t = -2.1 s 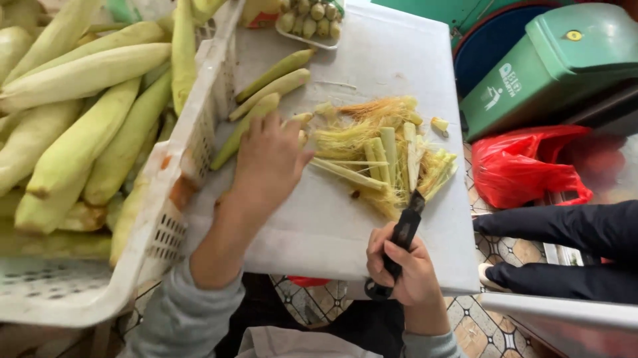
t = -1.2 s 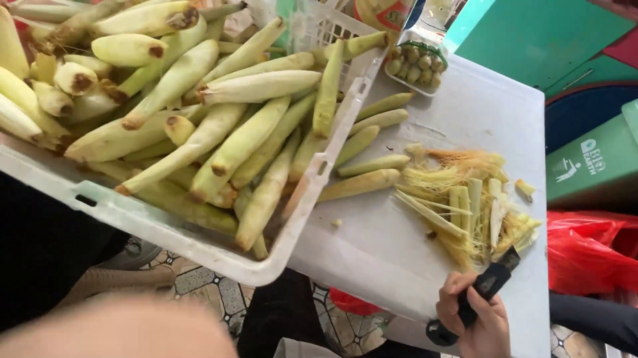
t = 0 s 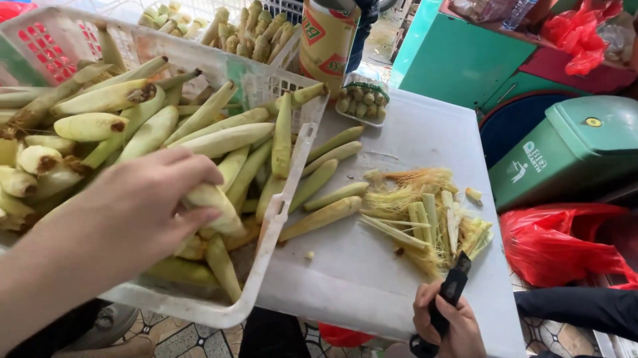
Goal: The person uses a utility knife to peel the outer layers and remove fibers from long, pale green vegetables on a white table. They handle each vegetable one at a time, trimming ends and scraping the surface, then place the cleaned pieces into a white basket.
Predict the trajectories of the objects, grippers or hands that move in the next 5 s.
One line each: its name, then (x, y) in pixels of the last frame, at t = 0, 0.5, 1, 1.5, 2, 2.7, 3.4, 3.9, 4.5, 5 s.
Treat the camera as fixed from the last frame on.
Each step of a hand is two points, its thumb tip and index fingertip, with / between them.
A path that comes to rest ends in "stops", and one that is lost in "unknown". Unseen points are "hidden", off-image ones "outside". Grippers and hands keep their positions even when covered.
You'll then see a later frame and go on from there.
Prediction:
pale corn with brown end: (211, 207) (182, 140) (248, 207) (249, 191) stops
left hand: (217, 219)/(218, 202) (189, 129)/(170, 83) (257, 175)/(257, 144) (199, 281)/(212, 270) (215, 284)/(213, 279) (213, 276)/(220, 266) (191, 270)/(209, 243) (184, 232)/(229, 220) (190, 183)/(223, 158) (200, 180)/(209, 169)

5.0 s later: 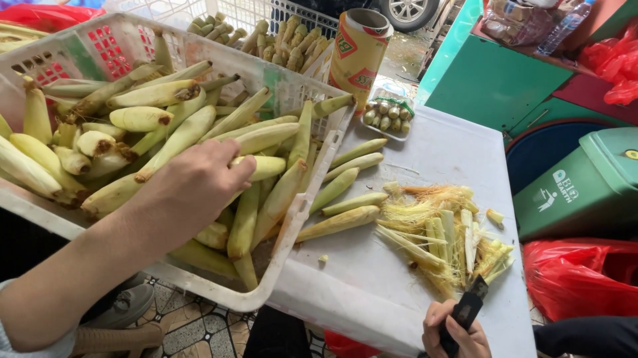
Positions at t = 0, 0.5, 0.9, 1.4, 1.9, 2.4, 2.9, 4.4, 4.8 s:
black utility knife: (464, 314) (464, 316) (464, 313) (463, 313) (472, 308) (475, 300) (475, 298) (461, 296) (395, 217)
plump pale green corn: (244, 167) (244, 162) (251, 179) (184, 88) (218, 111) (203, 120) stops
long wrinkled green corn: hidden hidden hidden hidden hidden hidden hidden (129, 181) (110, 191)
left hand: (234, 179)/(244, 169) (227, 172)/(243, 155) (265, 204)/(257, 171) (196, 95)/(182, 57) (230, 135)/(206, 156) (245, 212)/(260, 195) (199, 220)/(213, 222) (64, 158)/(71, 166) (174, 220)/(161, 213)
right hand: (448, 320)/(431, 322) (451, 322)/(431, 322) (449, 321)/(430, 321) (450, 323)/(432, 323) (458, 321)/(440, 321) (464, 313)/(446, 313) (463, 311)/(446, 311) (442, 306)/(434, 314) (388, 209)/(386, 219)

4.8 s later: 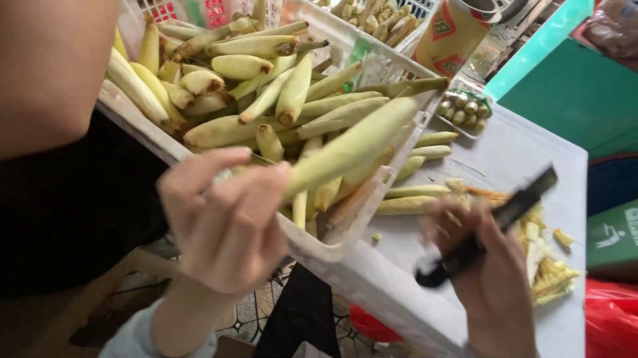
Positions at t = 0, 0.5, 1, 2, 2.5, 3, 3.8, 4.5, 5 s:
black utility knife: (488, 229) (500, 164) (542, 157) (514, 161) (490, 251) (440, 264) (482, 224) (475, 203) (481, 201)
long wrinkled green corn: (344, 149) (428, 155) (443, 133) (430, 99) (356, 146) (337, 136) (306, 119) stops
long tapered green corn: (404, 88) (404, 88) (404, 88) (404, 88) (404, 88) (421, 75) (587, 158) (445, 214) (428, 215)
left hand: (289, 185)/(280, 175) (388, 219)/(363, 163) (400, 146)/(417, 121) (398, 136)/(407, 89) (351, 162)/(336, 155) (402, 85)/(417, 68) (503, 167)/(525, 173) (431, 190)/(432, 187) (433, 214)/(429, 204)
right hand: (483, 219)/(475, 228) (446, 148)/(480, 166) (441, 145)/(500, 166) (462, 140)/(484, 149) (475, 248)/(461, 255) (439, 254)/(413, 278) (493, 225)/(448, 214) (467, 192)/(447, 193) (499, 180)/(457, 175)

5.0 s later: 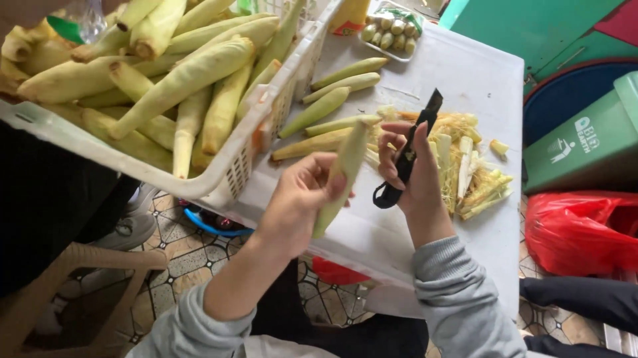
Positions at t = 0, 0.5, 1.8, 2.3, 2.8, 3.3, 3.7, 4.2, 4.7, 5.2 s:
black utility knife: (410, 149) (403, 160) (443, 161) (414, 91) (383, 81) (471, 91) (497, 206) (485, 228) (479, 246) (483, 257)
long tapered green corn: (341, 177) (190, 80) (334, 290) (216, 124) (156, 136) (156, 125) stops
slender yellow-green corn: (349, 73) (349, 73) (349, 73) (349, 73) (366, 91) (396, 99) (406, 226) (418, 226) (412, 238) (409, 247)
left hand: (348, 175)/(349, 164) (171, 87)/(216, 18) (262, 272)/(296, 283) (200, 125)/(190, 104) (219, 122)/(198, 96) (191, 117)/(187, 197) (420, 222)/(414, 219) (425, 238)/(419, 240) (414, 249)/(425, 251) (422, 266)/(416, 237)
right hand: (424, 125)/(384, 126) (414, 135)/(383, 153) (446, 137)/(422, 152) (394, 96)/(389, 90) (376, 100)/(372, 87) (443, 116)/(446, 97) (468, 209)/(445, 185) (433, 228)/(450, 210) (429, 247)/(448, 222) (430, 254)/(436, 217)

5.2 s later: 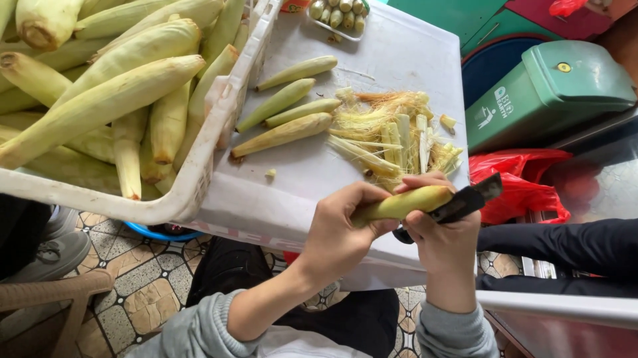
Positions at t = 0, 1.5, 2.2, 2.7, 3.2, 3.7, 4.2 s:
black utility knife: (454, 207) (484, 228) (478, 216) (442, 187) (417, 105) (405, 113) (407, 110)
slender yellow-green corn: (401, 205) (410, 248) (409, 260) (359, 186) (305, 169) stops
small green corn: (276, 104) (276, 104) (276, 104) (276, 104) (258, 124) (342, 80) (360, 126)
left hand: (405, 223)/(396, 198) (400, 252)/(414, 235) (404, 260)/(414, 238) (357, 206)/(353, 173) (303, 96)/(297, 93) (332, 88)/(329, 93) (381, 132)/(373, 130)
right hand: (409, 211)/(409, 179) (453, 247)/(435, 213) (461, 246)/(440, 213) (435, 174)/(416, 153) (394, 90)/(388, 84) (381, 101)/(376, 88) (409, 96)/(379, 93)

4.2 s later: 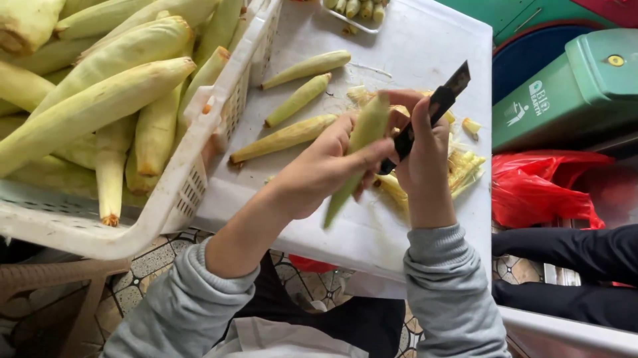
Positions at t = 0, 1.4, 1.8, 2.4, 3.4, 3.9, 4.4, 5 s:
black utility knife: (425, 117) (404, 129) (426, 121) (428, 123) (438, 119) (432, 129) (439, 126) (438, 120)
small green corn: (359, 154) (357, 162) (276, 103) (271, 97) stops
small pale tapered corn: (307, 68) (307, 68) (307, 68) (379, 35) (395, 143) (396, 148) (385, 160) (385, 160)
left hand: (391, 148)/(382, 143) (374, 158)/(359, 138) (307, 82)/(301, 73) (366, 40)/(366, 33) (386, 142)/(391, 152) (391, 144)/(400, 147) (393, 141)/(399, 145) (371, 134)/(407, 133)
right hand: (428, 102)/(395, 96) (386, 138)/(359, 127) (414, 100)/(392, 96) (408, 102)/(397, 92) (427, 129)/(390, 107) (422, 146)/(388, 95) (433, 130)/(387, 107) (440, 114)/(389, 98)

